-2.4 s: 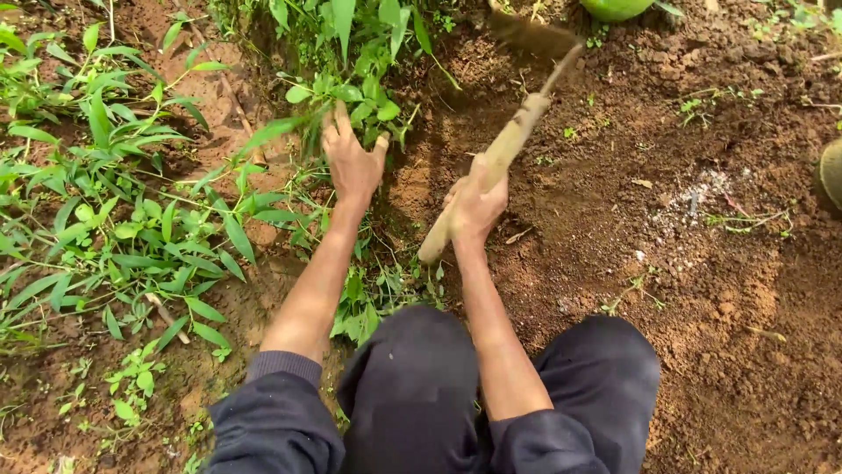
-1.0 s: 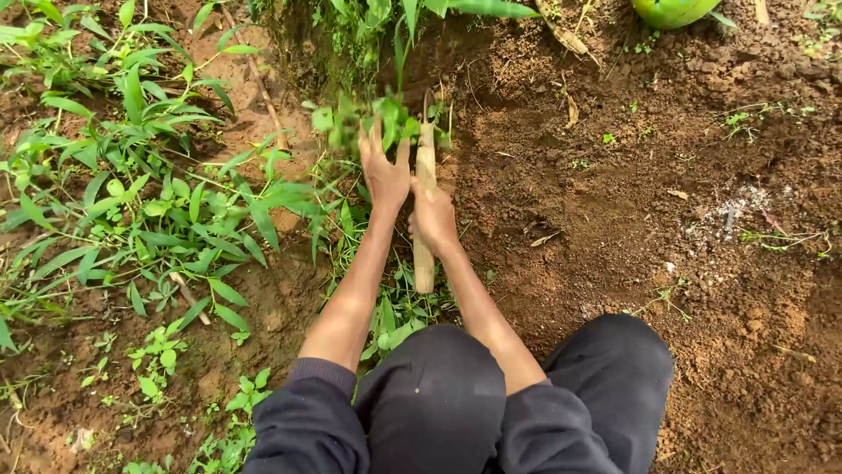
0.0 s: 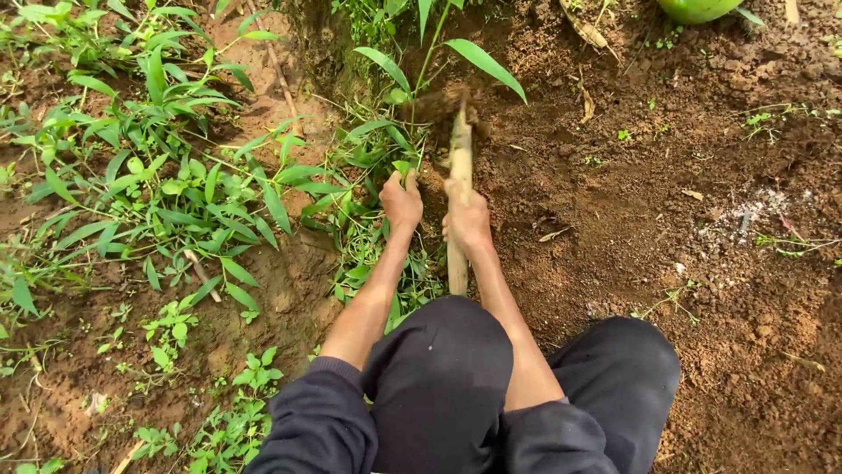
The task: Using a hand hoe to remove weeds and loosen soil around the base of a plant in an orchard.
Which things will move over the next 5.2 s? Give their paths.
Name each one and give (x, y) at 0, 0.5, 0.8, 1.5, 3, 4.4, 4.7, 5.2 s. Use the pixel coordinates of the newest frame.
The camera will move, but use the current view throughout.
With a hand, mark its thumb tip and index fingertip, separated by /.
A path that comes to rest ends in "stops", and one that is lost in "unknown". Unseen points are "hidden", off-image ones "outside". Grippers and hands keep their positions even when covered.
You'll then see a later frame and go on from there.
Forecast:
hand hoe with wooden handle: (460, 158) (462, 164) (574, 149) (519, 183) (462, 136) (477, 132) (475, 120) (464, 96)
bunch of broad-leaved weeds: (392, 147) (359, 204) hidden hidden hidden hidden hidden hidden
left hand: (409, 171)/(412, 180) (362, 217)/(357, 223) (385, 194)/(363, 177) (439, 112)/(432, 103) (364, 263)/(362, 249) (241, 221)/(232, 206) (265, 231)/(267, 223) (310, 108)/(325, 113)
right hand: (450, 181)/(445, 198) (453, 189)/(449, 204) (533, 172)/(513, 177) (499, 206)/(485, 215) (447, 154)/(440, 168) (467, 143)/(456, 161) (459, 126)/(454, 151) (448, 96)/(442, 124)

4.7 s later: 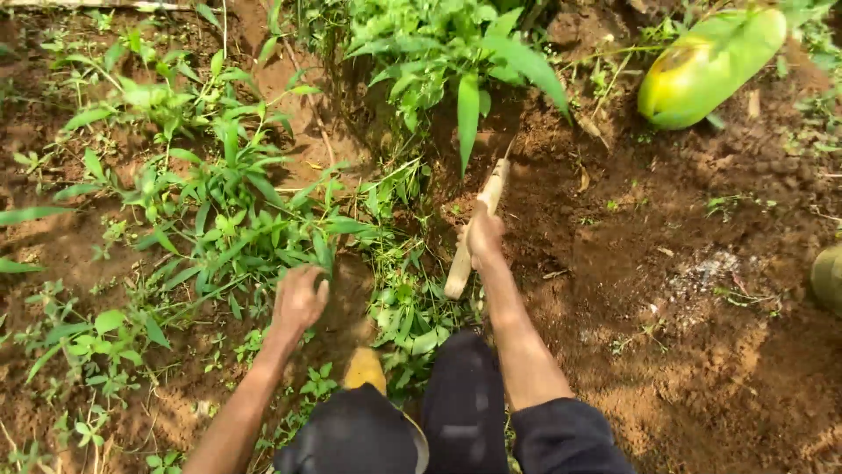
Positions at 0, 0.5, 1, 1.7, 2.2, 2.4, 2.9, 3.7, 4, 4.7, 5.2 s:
hand hoe with wooden handle: (491, 192) (483, 179) (473, 188) (499, 147) (485, 132) (531, 133) (461, 173) (458, 153) (464, 157) (446, 139) (458, 131)
bunch of long-stemmed grassy weeds: (454, 72) (454, 72) (454, 72) (427, 49) (440, 85) (441, 93) (429, 111) (401, 163) (390, 191) hidden hidden
left hand: (325, 279)/(325, 270) (368, 197)/(377, 196) (450, 191)/(452, 190) (433, 88)/(426, 79) (441, 117)/(443, 136) (440, 118)/(445, 138) (434, 133)/(438, 157) (403, 189)/(407, 209) (389, 215)/(377, 202) (425, 131)/(430, 143) (423, 131)/(431, 146)
right hand: (478, 199)/(473, 213) (471, 181)/(464, 197) (466, 184)/(464, 193) (483, 163)/(475, 173) (469, 146)/(464, 156) (499, 149)/(498, 155) (448, 181)/(445, 193) (440, 166)/(432, 176) (449, 171)/(447, 178) (438, 154)/(435, 163) (446, 148)/(439, 164)

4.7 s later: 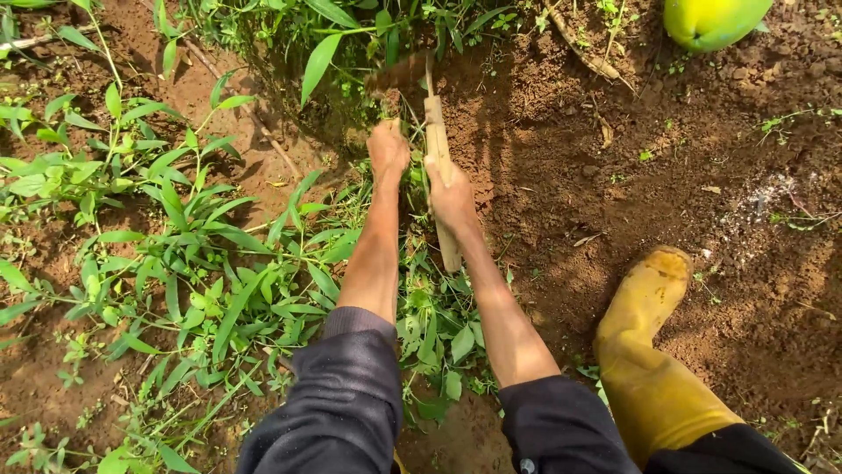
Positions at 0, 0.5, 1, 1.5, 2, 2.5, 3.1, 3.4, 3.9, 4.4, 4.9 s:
hand hoe with wooden handle: (437, 137) (449, 124) (444, 221) (491, 166) (445, 192) (427, 252) (519, 135) (560, 103) (527, 174) (606, 137) (565, 180)
tuft of small thin weeds: (384, 108) (382, 109) (389, 187) (402, 171) (386, 203) (386, 181) hidden hidden hidden hidden hidden
dry brown stalk: (589, 58) (589, 58) (589, 58) (589, 58) (589, 58) (589, 58) (589, 58) (589, 58) (589, 58) (589, 58) (558, 57)
left hand: (397, 122)/(406, 133) (398, 126)/(411, 139) (403, 187)/(400, 197) (418, 176)/(412, 182) (391, 210)/(396, 210) (375, 176)/(392, 180) (456, 64)/(471, 54) (486, 38)/outside (482, 23)/(493, 14) (572, 61)/(573, 44) (541, 33)/(527, 22)
right hand: (433, 160)/(430, 168) (441, 150)/(435, 168) (443, 233)/(440, 247) (479, 191)/(465, 200) (439, 217)/(430, 223) (420, 255)/(418, 272) (502, 158)/(484, 168) (528, 130)/(518, 140) (509, 193)/(496, 201) (579, 160)/(558, 173) (545, 196)/(525, 221)

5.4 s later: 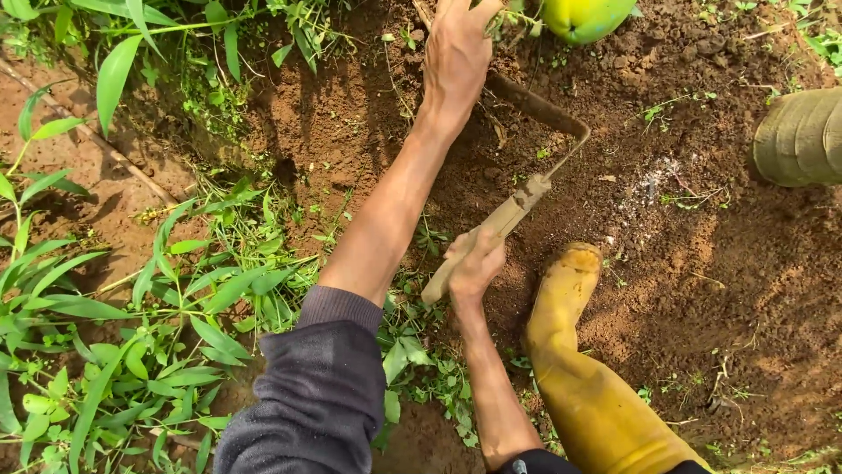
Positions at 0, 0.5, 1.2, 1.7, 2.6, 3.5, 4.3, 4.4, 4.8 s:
hand hoe with wooden handle: (513, 209) (464, 154) (439, 131) (399, 179) (449, 200) (484, 177) (420, 119) (409, 146) (429, 131)
thin leafy weed sprig: (513, 21) (405, 84) (345, 78) (294, 120) (308, 166) (244, 218) hidden hidden hidden
dry brown stalk: (422, 13) (422, 13) (449, 61) (437, 52) (437, 52) (437, 52) (441, 43) (426, 29) (420, 48)
left hand: (483, 20)/outside (389, 92)/(392, 90) (339, 94)/(355, 96) (287, 119)/(305, 127) (297, 164)/(320, 165) (276, 215)/(233, 216) (327, 172)/(323, 157) (320, 159)/(319, 141) (325, 15)/outside
right hand: (488, 229)/(462, 242) (447, 177)/(428, 191) (426, 157)/(414, 160) (389, 199)/(376, 207) (438, 225)/(415, 232) (456, 198)/(437, 197) (413, 148)/(400, 155) (403, 176)/(390, 184) (409, 166)/(403, 179)

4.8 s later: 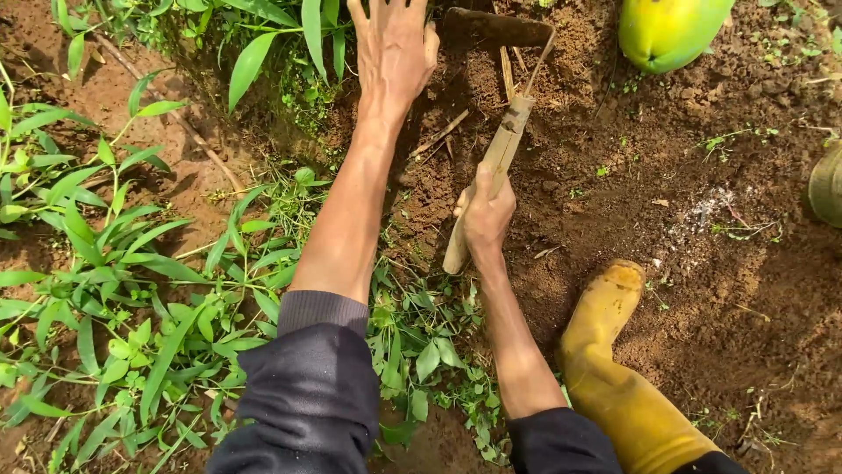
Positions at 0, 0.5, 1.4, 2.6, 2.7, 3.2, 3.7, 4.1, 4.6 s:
hand hoe with wooden handle: (505, 138) (539, 53) (465, 128) (401, 207) (420, 176) (434, 93) (442, 126) (500, 129) (438, 142)
clump of leafy green weeds: (303, 26) (341, 55) (360, 58) (274, 150) (276, 226) hidden hidden hidden hidden
handful of long grass stems: hidden hidden hidden hidden hidden hidden hidden (343, 57) (344, 76)
left hand: (423, 29)/outside (413, 47)/(413, 49) (417, 76)/(426, 100) (330, 172)/(325, 158) (321, 178)/(317, 161) (337, 160)/(333, 141) (364, 4)/outside (362, 86)/(365, 69) (383, 126)/(362, 98)
right hand: (483, 168)/(474, 180) (495, 91)/(503, 69) (456, 145)/(446, 155) (396, 228)/(396, 240) (411, 200)/(407, 211) (419, 119)/(414, 140) (432, 156)/(434, 170) (471, 159)/(469, 158) (432, 162)/(420, 181)

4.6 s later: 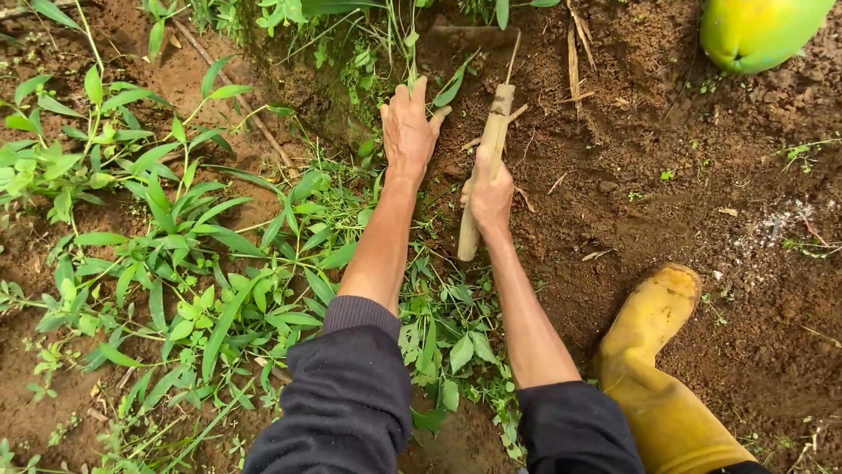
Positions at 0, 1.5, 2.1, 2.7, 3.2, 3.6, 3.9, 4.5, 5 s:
hand hoe with wooden handle: (495, 129) (436, 193) (456, 21) (407, 204) (469, 88) (426, 167) (476, 21) (437, 64) outside
handful of long grass stems: (408, 59) (279, 103) (326, 115) (350, 107) (355, 123) (331, 148) (353, 245) hidden hidden
left hand: (438, 111)/(420, 82) (308, 133)/(319, 145) (339, 166)/(341, 166) (368, 161)/(364, 149) (361, 170)/(361, 183) (352, 217)/(354, 215) (322, 156)/(321, 148) (361, 12)/(343, 16) (360, 72)/(362, 74)
right hand: (487, 149)/(472, 167) (418, 205)/(454, 221) (442, 45)/(438, 78) (404, 217)/(402, 228) (448, 110)/(448, 121) (415, 186)/(410, 196) (450, 44)/(456, 44) (424, 86)/(419, 114) outside/(414, 40)

